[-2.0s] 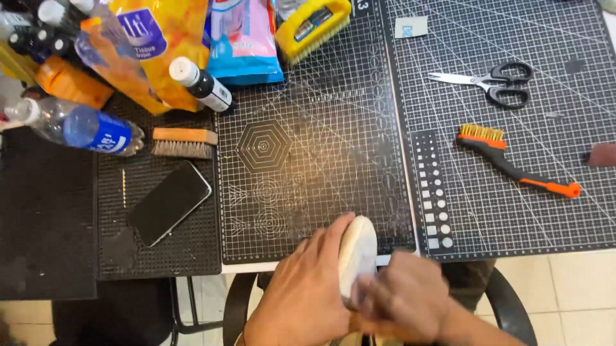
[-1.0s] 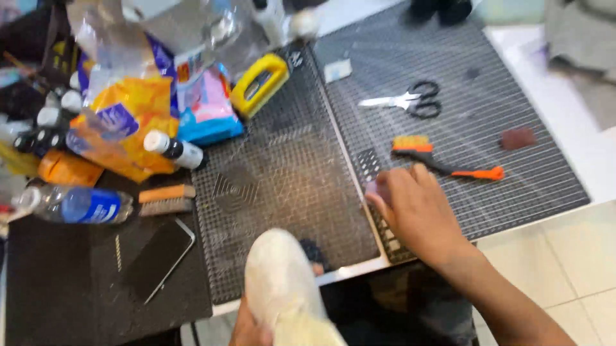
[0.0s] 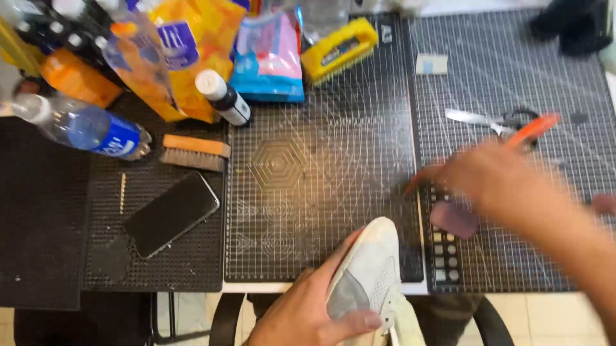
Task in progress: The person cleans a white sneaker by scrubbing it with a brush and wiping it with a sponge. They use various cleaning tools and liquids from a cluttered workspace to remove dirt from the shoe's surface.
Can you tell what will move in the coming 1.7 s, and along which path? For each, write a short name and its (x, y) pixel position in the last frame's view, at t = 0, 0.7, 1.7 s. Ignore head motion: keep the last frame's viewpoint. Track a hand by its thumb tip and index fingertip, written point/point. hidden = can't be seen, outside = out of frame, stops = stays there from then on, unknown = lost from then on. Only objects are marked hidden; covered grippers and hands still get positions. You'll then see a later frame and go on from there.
white sneaker: (371, 286) (366, 279) (338, 323)
orange and black wire brush: (481, 156) (417, 245) (407, 148)
left hand: (379, 317)/(365, 226) (389, 331)/(366, 222) outside/(330, 278)
right hand: (441, 211)/(415, 191) (387, 289)/(386, 291) (381, 211)/(378, 200)

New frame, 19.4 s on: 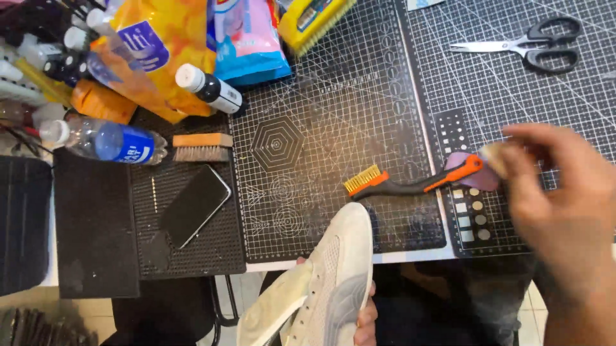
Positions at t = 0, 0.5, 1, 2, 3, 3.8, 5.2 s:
white sneaker: hidden hidden hidden (328, 324) outside (392, 312) (308, 305)
purple sponge block: (472, 172) (472, 172) (472, 172) (472, 172) hidden (467, 313) (438, 292)
small sandpaper piece, maroon with beige back: (494, 157) (518, 146) stops

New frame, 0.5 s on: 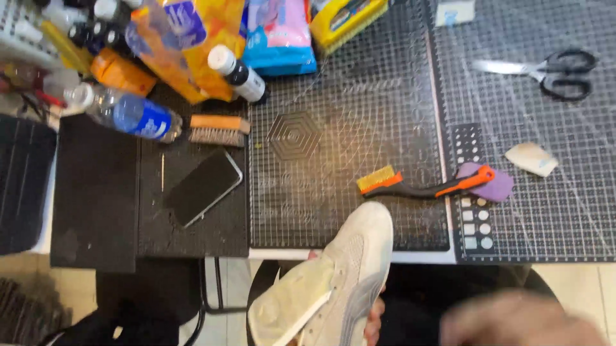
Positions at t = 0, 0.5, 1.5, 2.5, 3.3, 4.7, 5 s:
white sneaker: hidden hidden (333, 315) (310, 337) (457, 263) (364, 264) (355, 261)
purple sponge block: (486, 183) (486, 183) (486, 183) hidden (496, 293) (463, 276) (475, 260)

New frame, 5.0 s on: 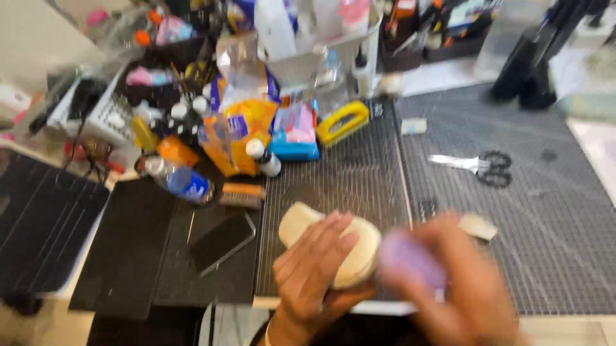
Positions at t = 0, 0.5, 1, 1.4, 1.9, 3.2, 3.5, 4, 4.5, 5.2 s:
white sneaker: (339, 248) (335, 247) (331, 257) (331, 247) (325, 263) (270, 327) (318, 335) (341, 334) (334, 337) (277, 337)
purple sponge block: (412, 262) (403, 237) (387, 287) (384, 264) (384, 280) (431, 203) (420, 199) stops
orange and black wire brush: (419, 237) (419, 237) (419, 237) (419, 237) (419, 237) (419, 237) (394, 244) (417, 209) (400, 235) (345, 190)
left hand: (379, 289)/(355, 239) (374, 287)/(345, 243) (365, 296)/(327, 250) (364, 293)/(333, 246) (368, 303)/(329, 256) (250, 331)/(236, 275) (317, 323)/(322, 282) (346, 332)/(351, 293) (344, 332)/(349, 297) (265, 306)/(278, 279)
right hand: (389, 279)/(395, 245) (386, 264)/(393, 236) (364, 279)/(378, 248) (350, 286)/(380, 245) (361, 272)/(369, 243) (420, 213)/(435, 190) (397, 251)/(399, 237) (380, 255)/(420, 238) (361, 259)/(400, 247) (350, 202)/(324, 198)

